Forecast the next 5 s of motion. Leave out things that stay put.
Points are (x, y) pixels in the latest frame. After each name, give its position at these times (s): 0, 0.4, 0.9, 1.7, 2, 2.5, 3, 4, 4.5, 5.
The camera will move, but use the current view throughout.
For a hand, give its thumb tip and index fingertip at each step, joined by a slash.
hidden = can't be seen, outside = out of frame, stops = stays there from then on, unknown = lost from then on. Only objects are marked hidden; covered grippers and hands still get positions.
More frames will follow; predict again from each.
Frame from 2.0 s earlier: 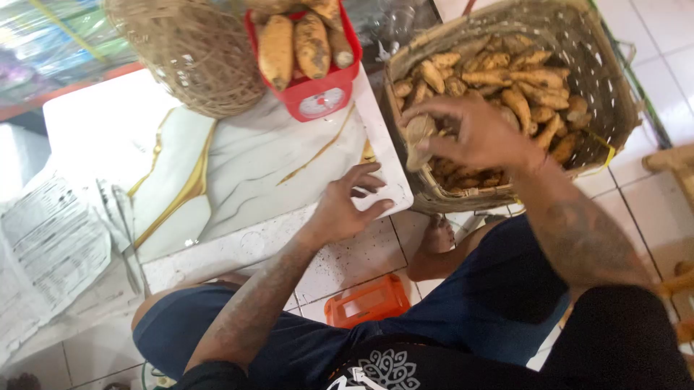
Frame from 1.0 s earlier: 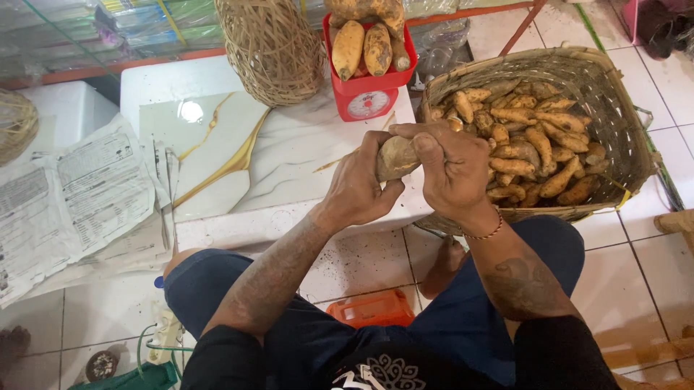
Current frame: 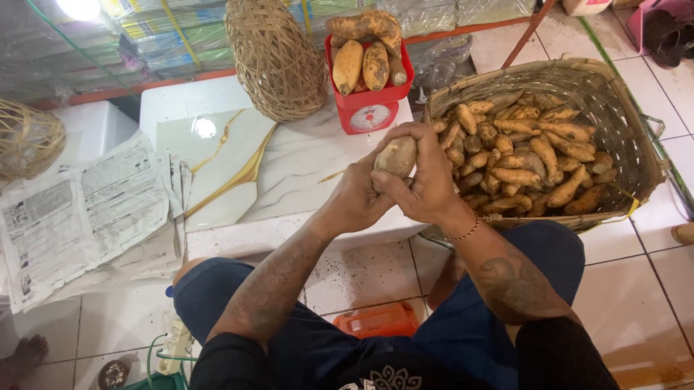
dirt-covered sweet potato: (396, 160) (396, 170) (389, 172) (405, 166) (405, 167) (393, 163) (384, 169) (388, 162) (396, 160) (406, 158)
left hand: (404, 181)/(403, 138) (406, 183)/(399, 197) (369, 159)/(403, 182) (389, 170)/(409, 144) (388, 167)/(407, 150) (391, 175)/(399, 146) (401, 188)/(383, 156) (399, 181)/(383, 148) (411, 178)/(390, 167) (414, 184)/(392, 165)
right hand: (376, 173)/(390, 136) (389, 165)/(375, 153) (398, 149)/(385, 144) (434, 117)/(407, 143) (435, 125)/(405, 149) (390, 152)/(380, 137) (393, 159)/(372, 144) (407, 124)/(389, 135) (374, 147)/(379, 147) (394, 135)/(404, 142)

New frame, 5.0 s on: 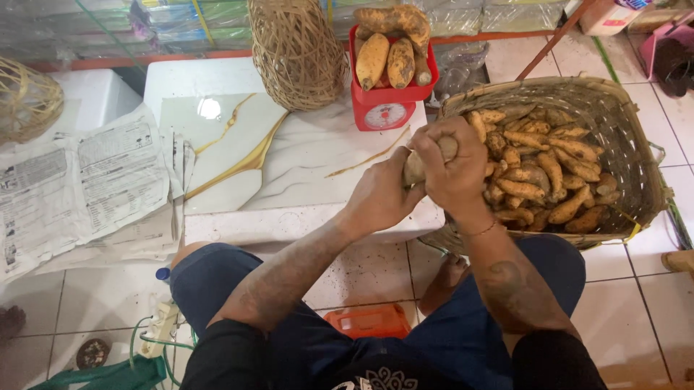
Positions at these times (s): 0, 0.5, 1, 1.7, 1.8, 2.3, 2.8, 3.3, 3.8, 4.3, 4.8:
dirt-covered sweet potato: (427, 160) (431, 168) (436, 186) (433, 148) (416, 146) (395, 162) (395, 163) (396, 165) (400, 154) (392, 153) (400, 157)
left hand: (431, 187)/(410, 165) (433, 199)/(420, 202) (451, 218)/(419, 241) (421, 169)/(419, 131) (400, 147)/(415, 118) (373, 125)/(410, 137) (381, 120)/(407, 130) (381, 122)/(412, 141) (405, 141)/(410, 135) (380, 126)/(388, 100) (419, 157)/(420, 125)
right hand: (420, 135)/(428, 143) (422, 140)/(426, 149) (449, 155)/(439, 164) (474, 121)/(451, 110) (444, 147)/(429, 127) (384, 190)/(388, 200) (369, 188)/(377, 159) (372, 189)/(381, 146) (393, 160)/(413, 134) (384, 181)/(388, 152) (378, 173)/(384, 144)

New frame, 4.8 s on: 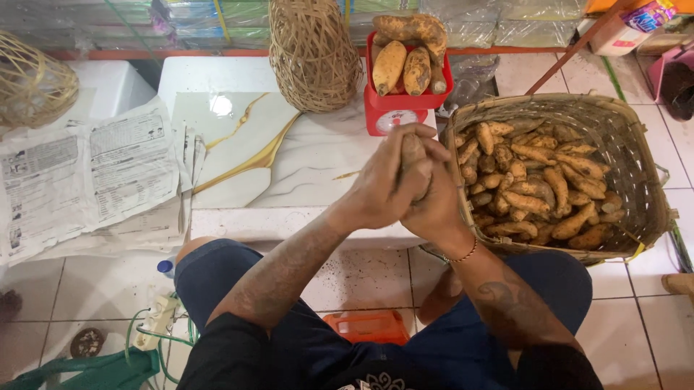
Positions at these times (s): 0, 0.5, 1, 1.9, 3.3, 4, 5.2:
dirt-covered sweet potato: (414, 163) (405, 170) (406, 165) (405, 170) (422, 198) (413, 166) (420, 164)
left hand: (434, 163)/(436, 133) (406, 146)/(421, 156) (417, 159)/(417, 143) (404, 134)/(420, 140) (426, 174)/(432, 192) (403, 137)/(413, 146) (435, 173)/(431, 151)
right hand: (389, 178)/(398, 150) (398, 174)/(414, 160) (401, 170)/(410, 155) (384, 192)/(398, 156) (411, 225)/(411, 197) (400, 177)/(414, 152) (403, 175)/(417, 164)

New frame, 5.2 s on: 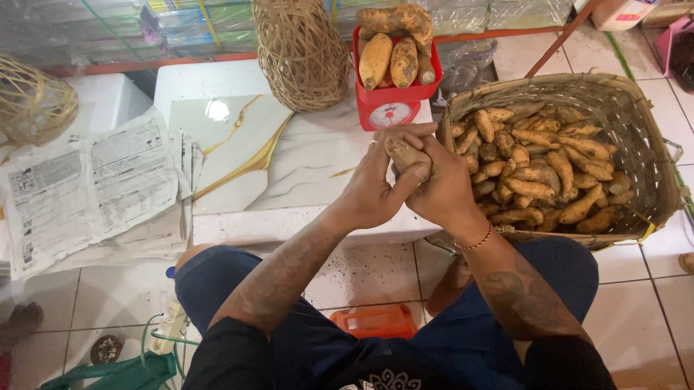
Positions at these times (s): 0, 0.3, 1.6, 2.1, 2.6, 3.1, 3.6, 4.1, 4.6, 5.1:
dirt-covered sweet potato: (408, 158) (401, 150) (444, 148) (452, 137) (449, 149) (446, 141) (446, 145) (435, 153) (445, 144) (435, 156)
left hand: (422, 166)/(417, 144) (391, 135)/(398, 122) (414, 192)/(431, 160) (424, 168)/(436, 152) (425, 165)/(429, 156) (428, 168)/(430, 145) (419, 184)/(424, 137) (418, 180)/(420, 150) (415, 169)/(431, 135) (423, 176)/(428, 148)
right hand: (393, 169)/(407, 158) (404, 157)/(406, 134) (435, 141)/(464, 107) (476, 133)/(479, 95) (461, 152)/(472, 119) (458, 134)/(467, 106) (455, 137)/(464, 116) (435, 151)/(444, 128) (461, 127)/(468, 116) (439, 149)/(455, 134)

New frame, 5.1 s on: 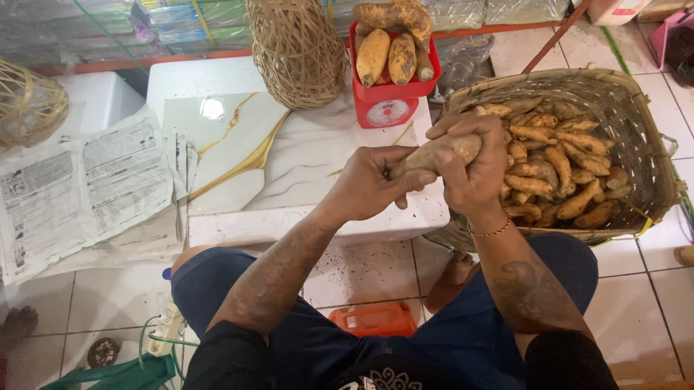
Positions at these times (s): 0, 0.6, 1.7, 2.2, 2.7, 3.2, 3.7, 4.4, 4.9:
dirt-covered sweet potato: (437, 156) (441, 154) (444, 162) (454, 144) (447, 153) (441, 147) (409, 144) (404, 156) (425, 134)
left hand: (424, 176)/(430, 147) (425, 187)/(436, 147) (413, 165)/(422, 182) (426, 179)/(434, 151) (425, 186)/(438, 186) (417, 156)/(426, 174) (396, 134)/(393, 116) (395, 141)/(403, 136) (380, 134)/(409, 119)
right hand: (441, 148)/(457, 133) (456, 142)/(467, 127) (449, 156)/(460, 145) (424, 149)/(466, 109) (474, 139)/(470, 122) (474, 123)/(450, 116) (401, 165)/(414, 127) (401, 153)/(403, 132) (418, 170)/(446, 93)

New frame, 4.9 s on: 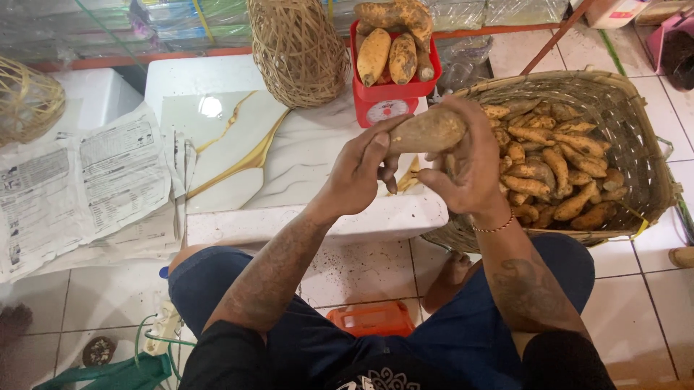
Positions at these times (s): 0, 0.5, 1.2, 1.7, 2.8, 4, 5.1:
dirt-covered sweet potato: (426, 133) (443, 148) (464, 155) (432, 150) (421, 138) (417, 143) (405, 132)
left hand: (382, 133)/(410, 119) (415, 177)/(414, 199) (440, 215)/(425, 198) (417, 176)/(422, 151) (389, 147)/(406, 118) (383, 133)/(405, 127) (392, 131)/(400, 146)
right hand: (419, 169)/(448, 93) (456, 144)/(459, 121) (499, 117)/(493, 114) (475, 118)/(448, 119) (435, 137)/(446, 114) (445, 123)/(431, 125) (440, 120)/(425, 110)

